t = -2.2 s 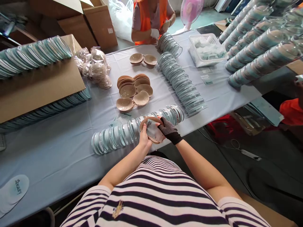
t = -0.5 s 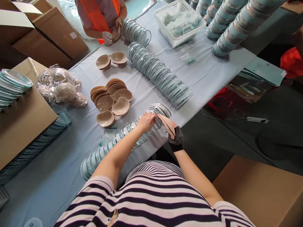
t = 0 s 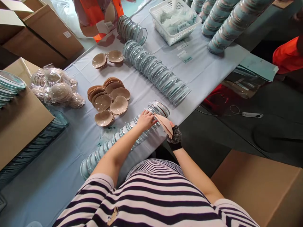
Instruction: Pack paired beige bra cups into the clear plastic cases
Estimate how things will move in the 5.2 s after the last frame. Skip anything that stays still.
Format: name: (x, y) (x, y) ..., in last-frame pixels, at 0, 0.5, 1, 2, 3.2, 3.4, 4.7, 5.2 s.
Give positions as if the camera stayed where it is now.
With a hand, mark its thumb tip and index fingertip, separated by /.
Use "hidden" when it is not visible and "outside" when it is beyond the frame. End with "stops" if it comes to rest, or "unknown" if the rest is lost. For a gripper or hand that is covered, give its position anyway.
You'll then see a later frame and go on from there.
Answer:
beige bra cup pair: (164, 124) (161, 125) (159, 120) (158, 122) hidden hidden hidden hidden
beige bra cup pair: (112, 112) (112, 112) (112, 112) (112, 112) (116, 110) (115, 108) (116, 153) (124, 163)
left hand: (156, 122)/(154, 122) (155, 123)/(154, 107) (156, 126)/(155, 108) (157, 123)/(155, 119) (104, 132)/(104, 128) (109, 113)/(109, 109) (110, 148)/(115, 149) (120, 158)/(125, 159)
right hand: (168, 129)/(169, 122) (163, 129)/(163, 121) (161, 122)/(162, 119) (158, 125)/(157, 124) (116, 110)/(116, 108) (117, 110)/(120, 108) (113, 140)/(118, 140) (121, 143)/(121, 147)

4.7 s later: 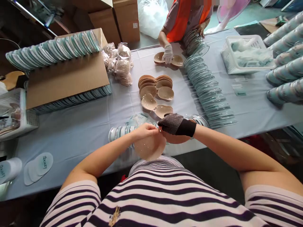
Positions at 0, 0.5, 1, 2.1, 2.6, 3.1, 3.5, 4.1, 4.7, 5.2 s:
beige bra cup pair: (160, 139) (159, 153) (165, 151) (166, 151) (154, 149) (161, 147) (138, 140) (127, 132) (151, 134) (186, 140)
small clear packet with teal label: hidden hidden hidden hidden hidden hidden (134, 119) (131, 110) (150, 134) (180, 139)
left hand: (159, 132)/(159, 136) (157, 145)/(160, 148) (162, 148)/(158, 150) (158, 155)/(163, 148) unknown
right hand: (161, 127)/(163, 129) (161, 133)/(159, 136) (161, 138)/(162, 140) (168, 141)/(167, 143) (154, 142)/(150, 133) (158, 133)/(153, 131) (136, 117)/(136, 115) (132, 108)/(134, 112) (158, 131)/(161, 121) (185, 143)/(182, 139)

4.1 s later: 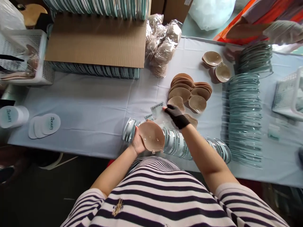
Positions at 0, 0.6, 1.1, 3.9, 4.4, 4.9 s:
beige bra cup pair: (151, 136) (177, 148) (204, 164) (198, 164) (200, 158) (201, 160)
small clear packet with teal label: (158, 110) (175, 148) (200, 164) hidden hidden hidden
left hand: (138, 124)/(151, 127) (175, 140)/(174, 136) (210, 176)/(205, 165) (198, 154)/(209, 148) (195, 157)/(210, 149) (200, 161)/(203, 158)
right hand: (162, 109)/(161, 113) (189, 152)/(192, 140) (203, 169)/(200, 162) (198, 171)/(206, 165) (201, 163)/(201, 161) (200, 163)/(197, 159)

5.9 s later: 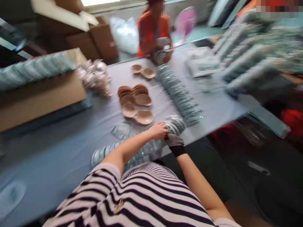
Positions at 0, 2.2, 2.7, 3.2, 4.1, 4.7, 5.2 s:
beige bra cup pair: (136, 114) (132, 116) (126, 136) (132, 166) (134, 169) (128, 167) (126, 171)
left hand: (165, 137)/(166, 136) (130, 120)/(131, 117) (125, 132)/(128, 134) (131, 156)/(130, 160) (137, 158)/(135, 162) (132, 163)/(137, 157) (125, 147)/(129, 153)
right hand: (164, 138)/(164, 140) (134, 114)/(136, 116) unknown

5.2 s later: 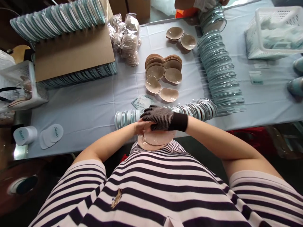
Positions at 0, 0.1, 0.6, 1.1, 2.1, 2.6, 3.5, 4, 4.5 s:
beige bra cup pair: (156, 137) (154, 132) (148, 126) (137, 115) (158, 107) (174, 110) (201, 130) (196, 131) (180, 133)
small clear packet with teal label: hidden hidden (143, 101) (137, 102) (158, 109) (175, 114) (201, 131) (196, 132) hidden
left hand: (151, 118)/(154, 124) (153, 117)/(158, 125) (148, 120)/(151, 120) (124, 106)/(137, 108) (153, 103)/(155, 102) (167, 106)/(170, 105) (175, 124)/(181, 120) (176, 126)/(176, 122) (178, 122)/(177, 121)
right hand: (149, 128)/(143, 122) (158, 115)/(154, 106) (152, 104)/(152, 103) (144, 103)/(145, 102) (165, 106)/(166, 92) (193, 122)/(183, 107) (205, 136)/(204, 133) (198, 135)/(200, 132) (181, 141)/(186, 133)

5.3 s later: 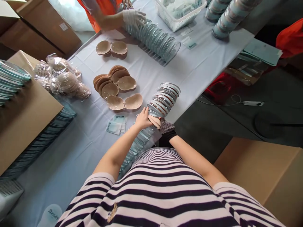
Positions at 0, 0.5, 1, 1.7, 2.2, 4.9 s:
beige bra cup pair: (125, 103) (125, 103) (125, 103) (126, 105) (124, 119) (134, 146)
left hand: (153, 123)/(149, 107) (156, 126)/(153, 111) (158, 122)/(158, 118) (120, 129)/(118, 123) (117, 116)/(121, 118) unknown
right hand: (158, 127)/(160, 120) (160, 123)/(160, 123) (158, 118)/(157, 117) (126, 107)/(128, 105) unknown

